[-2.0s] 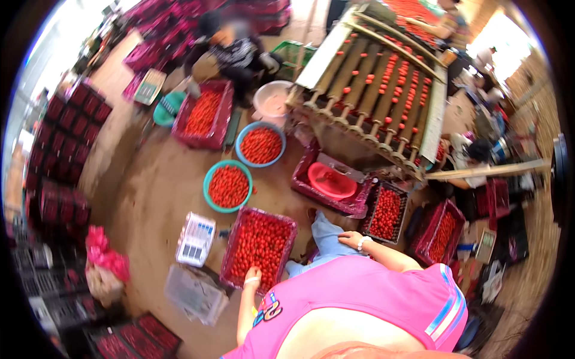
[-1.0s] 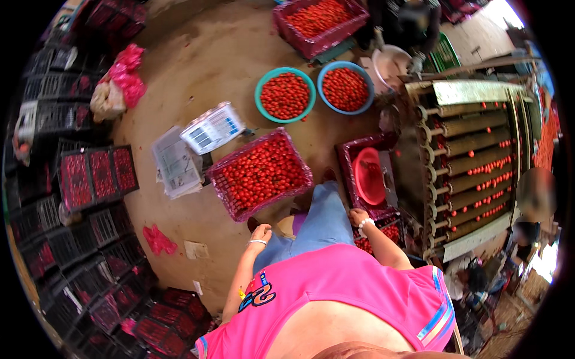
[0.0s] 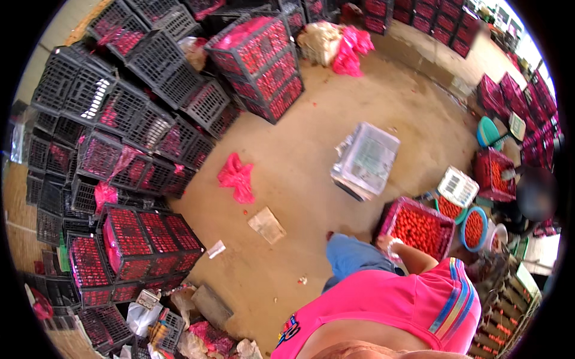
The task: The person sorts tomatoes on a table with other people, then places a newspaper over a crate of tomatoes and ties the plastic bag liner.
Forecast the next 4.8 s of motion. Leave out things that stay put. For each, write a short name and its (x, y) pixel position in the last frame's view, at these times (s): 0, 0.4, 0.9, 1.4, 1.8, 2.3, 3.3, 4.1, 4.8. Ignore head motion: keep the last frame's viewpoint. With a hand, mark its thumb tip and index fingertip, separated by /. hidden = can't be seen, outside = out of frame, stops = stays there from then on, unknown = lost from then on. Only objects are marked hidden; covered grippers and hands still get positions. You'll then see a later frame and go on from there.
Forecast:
left hand: (297, 311)/(298, 312) (229, 237)/(230, 238) (237, 181)/(236, 183) (266, 88)/(264, 88) (337, 58)/(338, 60) (366, 40)/(364, 42) (465, 59)/(463, 60) (496, 81)/(494, 81) (527, 119)/(526, 120)
right hand: (378, 247)/(378, 246) (356, 210)/(355, 210) (325, 175)/(326, 178) (352, 140)/(352, 142) (379, 130)/(378, 133) (408, 94)/(407, 99) (467, 102)/(466, 107) (512, 117)/(511, 119) (529, 133)/(527, 135)

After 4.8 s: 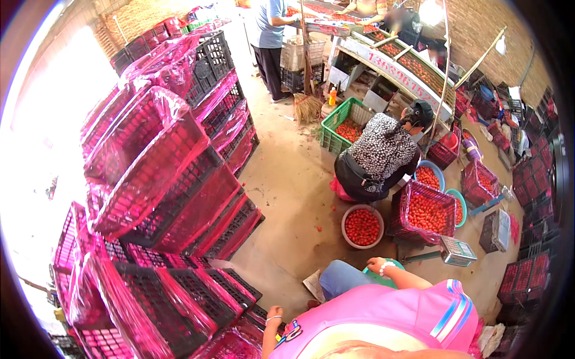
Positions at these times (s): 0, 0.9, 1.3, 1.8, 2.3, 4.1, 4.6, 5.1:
left hand: (282, 308)/(279, 307) (268, 149)/(267, 149) (262, 123)/(261, 124) (293, 65)/(293, 65) (306, 35)/(308, 34) unknown
right hand: (369, 266)/(367, 264) (314, 147)/(313, 148) (337, 148)/(338, 152) (324, 72)/(325, 74) (318, 21)/(316, 18) unknown

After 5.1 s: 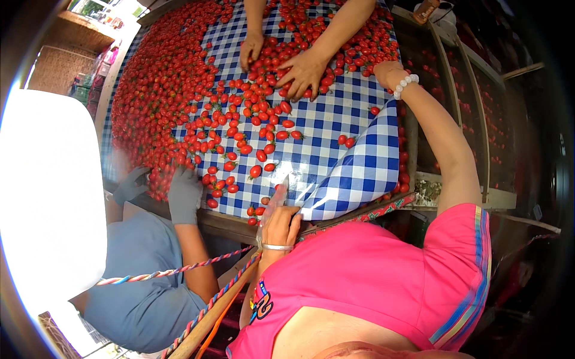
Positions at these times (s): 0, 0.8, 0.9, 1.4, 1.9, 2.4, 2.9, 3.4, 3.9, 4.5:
handful of red cherry tomatoes: hidden hidden hidden hidden (258, 174) (275, 192) (285, 195) (290, 195) (282, 198) (275, 191)
left hand: (297, 214)/(296, 204) (286, 194)/(283, 187) (283, 193)/(280, 187) (271, 177)/(269, 173) (252, 173)/(258, 170) (264, 182)/(271, 192) (280, 180)/(280, 191) (286, 179)/(288, 187) (279, 187)/(272, 175) (265, 175)/(270, 177)
right hand: (378, 77)/(376, 76) (317, 94)/(312, 88) (346, 68)/(342, 61) (296, 71)/(298, 71) (248, 152)/(239, 151) (257, 117)/(248, 109) (217, 168)/(201, 161) (271, 116)/(261, 103) (246, 83)/(239, 80) (313, 80)/(307, 71)

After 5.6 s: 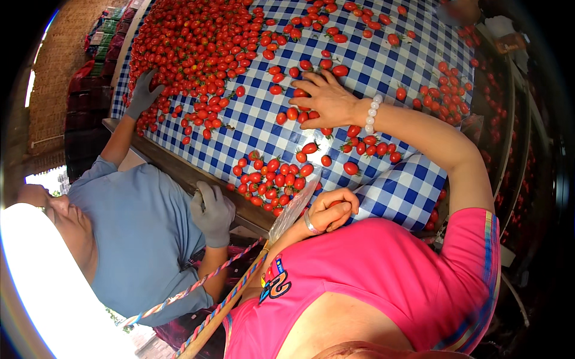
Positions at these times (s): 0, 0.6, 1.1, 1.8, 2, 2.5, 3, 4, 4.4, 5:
handful of red cherry tomatoes: (336, 206) (337, 196) (316, 187) (317, 188) (316, 190) (307, 184) (310, 188) (397, 249) (414, 269) hidden
left hand: (342, 190)/(349, 198) (339, 198)/(348, 203) (314, 169)/(322, 173) (313, 170)/(323, 162) (309, 168)/(319, 155) (299, 166)/(312, 166) (304, 168)/(318, 168) (331, 203)/(330, 185) (344, 204)/(341, 186) (343, 206)/(340, 190)
right hand: (307, 125)/(295, 103) (417, 129)/(410, 122) (364, 47)/(352, 38) (338, 81)/(333, 69) (315, 140)/(309, 126) (300, 78)/(290, 69) (243, 73)/(237, 70) (414, 226)/(399, 228) (442, 266)/(446, 263) (412, 129)/(405, 113)

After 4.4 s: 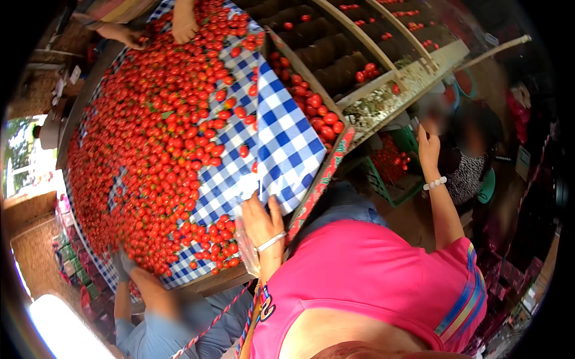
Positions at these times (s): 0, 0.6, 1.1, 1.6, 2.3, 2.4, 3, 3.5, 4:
handful of red cherry tomatoes: hidden hidden hidden hidden (232, 197) (227, 192) (229, 184) (224, 187) (222, 180)
left hand: (270, 200)/(254, 193) (270, 202)/(255, 196) (254, 200)/(252, 194) (205, 187)/(212, 175) (220, 191)/(216, 182) (216, 182)/(210, 173) (215, 176)/(211, 167) (214, 182)/(202, 181) (201, 179)/(212, 165)
right hand: (413, 128)/(414, 122) (256, 102)/(242, 101) (206, 60)/(202, 60) (206, 148)/(198, 146) (214, 49)/(205, 49) (204, 75)/(194, 72) (199, 94)/(187, 90) (222, 40)/(217, 40) (199, 158)/(193, 156)

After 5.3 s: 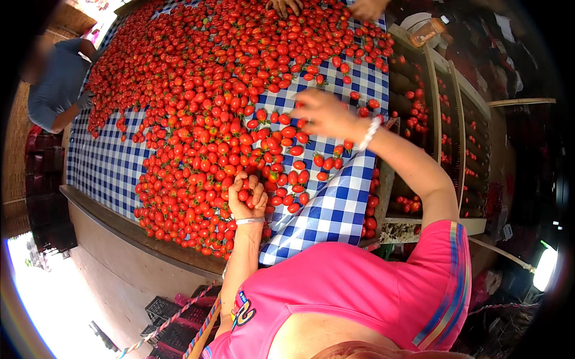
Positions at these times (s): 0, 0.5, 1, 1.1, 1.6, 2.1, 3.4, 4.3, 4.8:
handful of red cherry tomatoes: (245, 193) (251, 195) (249, 196) (251, 196) (255, 195) (237, 196) (249, 192) (256, 192) (261, 192)
left hand: (238, 180)/(244, 176) (243, 179)/(250, 176) (243, 181)/(249, 179) (245, 181)/(251, 178) (249, 179)/(251, 174) (226, 183)/(227, 181) (236, 175)/(249, 165) (248, 178)/(253, 173) (261, 182)/(265, 175)
right hand: (316, 124)/(304, 112) (342, 72)/(340, 58) (363, 63)/(363, 52) (382, 68)/(385, 57) (246, 140)/(241, 137) (289, 197)/(273, 190) (236, 138)/(228, 126) (313, 83)/(306, 71) (352, 71)/(352, 61)

